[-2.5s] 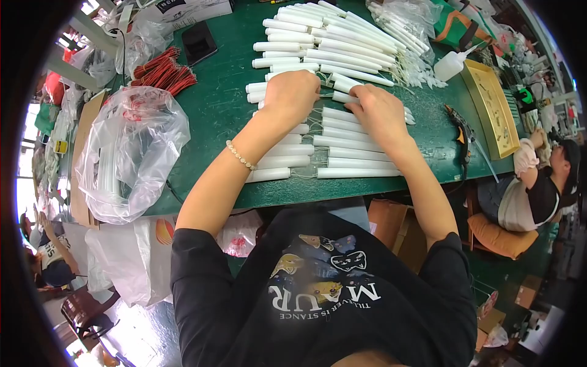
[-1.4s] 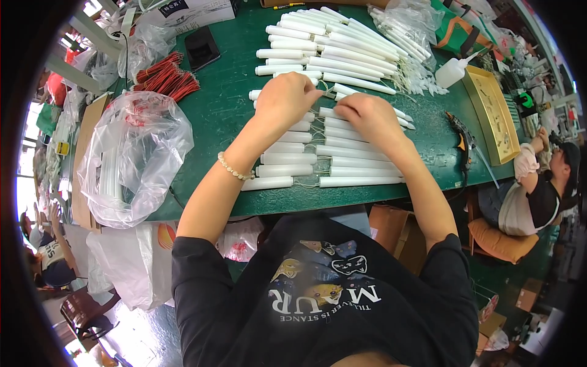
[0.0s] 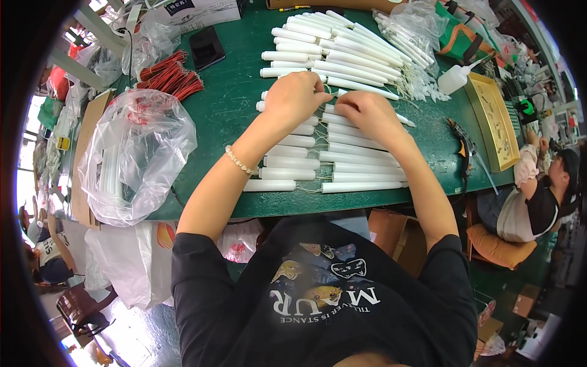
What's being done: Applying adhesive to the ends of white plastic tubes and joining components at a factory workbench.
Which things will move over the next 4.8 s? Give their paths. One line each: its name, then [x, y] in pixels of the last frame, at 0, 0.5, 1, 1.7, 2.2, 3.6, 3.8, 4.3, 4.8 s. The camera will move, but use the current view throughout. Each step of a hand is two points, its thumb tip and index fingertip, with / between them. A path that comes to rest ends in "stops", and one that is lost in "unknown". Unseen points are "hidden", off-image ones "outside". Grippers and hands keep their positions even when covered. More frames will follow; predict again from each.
white candle base tube: [270, 185] [270, 185] [270, 185] [270, 185] [276, 179] [285, 184] [285, 185] [294, 187] [282, 189]
left hand: [328, 93]/[315, 94] [319, 93]/[318, 94] [331, 93]/[323, 104] [275, 196]/[249, 137] [292, 187]/[279, 131] [303, 189]/[296, 142] [307, 185]/[289, 137] [297, 168]/[291, 146] [331, 216]/[327, 198]
right hand: [337, 110]/[340, 102] [346, 102]/[350, 96] [343, 102]/[345, 94] [350, 195]/[354, 150] [349, 177]/[358, 132] [346, 188]/[344, 144] [345, 192]/[343, 145] [352, 193]/[353, 179] [352, 189]/[354, 179]

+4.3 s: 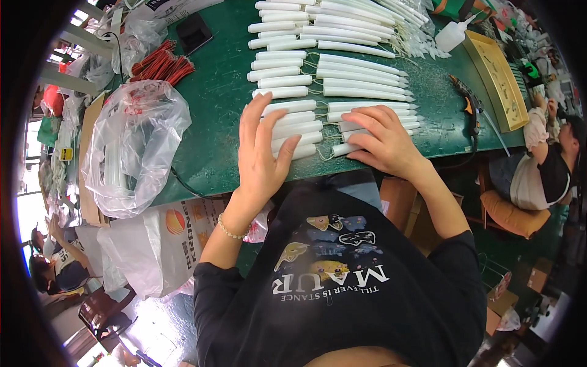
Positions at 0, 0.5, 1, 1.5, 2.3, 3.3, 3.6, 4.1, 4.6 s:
translucent glue squeeze bottle: [450, 36] [450, 36] [450, 36] [450, 36] [450, 36] [450, 36] [450, 36] [451, 36] [459, 126]
white candle base tube: [293, 153] [282, 157] [282, 157] [282, 157] [282, 157] [294, 148] [290, 152] stops
left hand: [295, 134]/[285, 111] [336, 181]/[330, 163] [338, 184]/[329, 157] [320, 171]/[322, 155] [354, 147]/[350, 138] [308, 159]/[301, 103] [303, 160]/[293, 104] [315, 161]/[301, 106] [274, 165]/[261, 149]
right hand: [356, 156]/[355, 140] [356, 152]/[356, 140] [355, 153]/[354, 140] [353, 152]/[355, 140] [359, 136]/[356, 125] [354, 154]/[349, 97] [382, 97]/[389, 68] [443, 34]/[449, 34] [458, 131]/[454, 105]

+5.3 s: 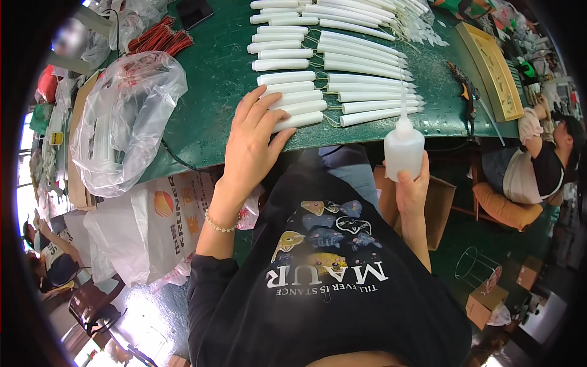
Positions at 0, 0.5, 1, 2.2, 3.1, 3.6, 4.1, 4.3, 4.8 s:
translucent glue squeeze bottle: [404, 151] [406, 155] [409, 172] [402, 180] [399, 169] [395, 157] [392, 144] [388, 142] [393, 136]
left hand: [289, 130]/[284, 116] [291, 131]/[291, 118] [296, 129]/[297, 117] unknown
right hand: [398, 168]/[406, 141] [415, 171]/[420, 146] [413, 192]/[430, 167] [398, 200]/[429, 181] [392, 198]/[429, 168] [389, 181]/[426, 157] [385, 172]/[423, 143] [381, 168]/[420, 140] [385, 163]/[423, 135]

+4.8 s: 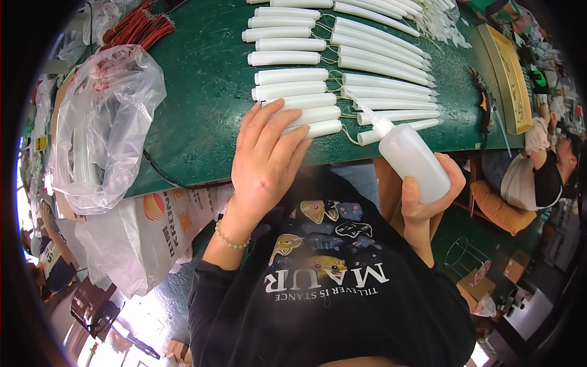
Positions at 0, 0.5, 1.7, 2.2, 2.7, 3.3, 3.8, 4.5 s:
translucent glue squeeze bottle: [413, 161] [422, 155] [480, 31] stops
white tapered candle tube: [400, 128] [400, 128] [400, 128] [396, 136] [393, 137] [392, 136] [390, 139] [393, 146]
white candle base tube: [314, 130] [315, 128] [308, 131] [296, 136] [296, 136] [296, 136] [296, 136] [311, 155]
left hand: [302, 140]/[302, 128] [303, 138]/[303, 126] [301, 145]/[304, 128] [350, 169]/[349, 143] [345, 169]/[341, 136] [348, 173]/[344, 136] [334, 168]/[337, 149] [310, 159]/[311, 138]
right hand: [398, 184]/[440, 154] [415, 174]/[447, 146] [449, 90]/[451, 79] [372, 139]/[377, 125] [368, 140]/[373, 126] [366, 139]/[372, 124] [363, 141]/[368, 127] [366, 148]/[372, 131]

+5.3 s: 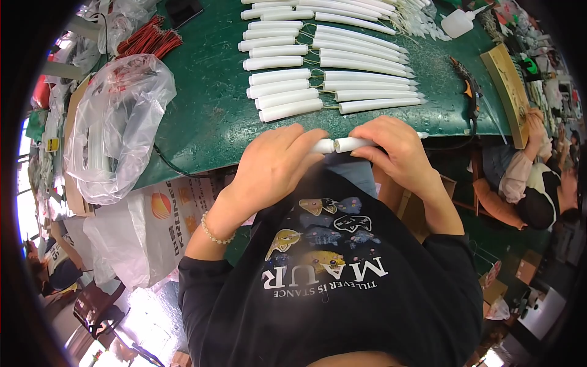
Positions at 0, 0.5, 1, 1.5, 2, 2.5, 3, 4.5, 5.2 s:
white tapered candle tube: [381, 140] [377, 134] [373, 135] [374, 138] [372, 131] [363, 141] [206, 58] [193, 66] [193, 66]
white candle base tube: [301, 147] [297, 144] [294, 142] [296, 141] [292, 137] [284, 157] [185, 128] [180, 136] [180, 136]
white tapered candle tube: [382, 104] [382, 104] [382, 104] [382, 104] [382, 104] [382, 104] [382, 104] [379, 113] [380, 122]
white candle base tube: [291, 110] [291, 110] [291, 110] [291, 110] [291, 110] [291, 110] [291, 110] [304, 126] [301, 132]
left hand: [317, 155]/[320, 136] [318, 152]/[318, 134] [318, 150]/[313, 135] [315, 149]/[315, 133] [318, 148]/[309, 135] [306, 160]/[300, 145] [198, 128]/[189, 114] [322, 129]/[317, 119] [324, 139]/[318, 127]
right hand: [356, 153]/[356, 135] [351, 149]/[345, 128] [348, 147]/[342, 127] [346, 146]/[339, 126] [343, 143]/[337, 124] [338, 150]/[329, 130] [362, 103]/[363, 88] [356, 122]/[357, 108] [349, 134]/[345, 117]

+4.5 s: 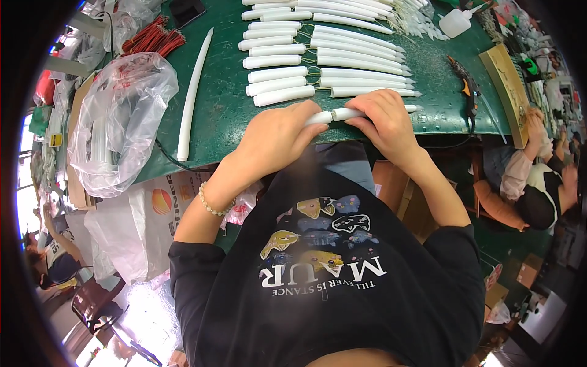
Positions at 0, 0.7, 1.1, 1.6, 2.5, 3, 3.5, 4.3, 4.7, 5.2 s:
white tapered candle tube: [376, 111] [377, 120] [376, 123] [375, 117] [202, 62] stops
white candle base tube: [301, 123] [299, 129] [297, 130] [292, 134] [187, 131] stops
white tapered candle tube: [374, 92] [374, 92] [374, 92] [374, 92] [374, 92] [376, 97] [374, 105] [373, 110] [373, 114] [375, 120]
white candle base tube: [284, 95] [284, 95] [284, 95] [284, 95] [284, 95] [294, 108] [302, 118] [301, 127] [300, 130] [298, 134]
left hand: [318, 125]/[314, 117] [321, 136]/[315, 124] [326, 139]/[312, 129] [306, 140]/[301, 126] [250, 114]/[250, 95] [303, 114]/[304, 97] [312, 113]/[315, 108] [321, 121]/[312, 122] [323, 131]/[310, 127] [324, 141]/[313, 132]
right hand: [352, 119]/[353, 105] [346, 131]/[341, 115] [346, 136]/[338, 118] [342, 129]/[336, 111] [354, 101]/[358, 86] [351, 103]/[356, 89] [351, 114]/[352, 99] [349, 122]/[342, 102] [347, 128]/[340, 109] [345, 136]/[344, 120]

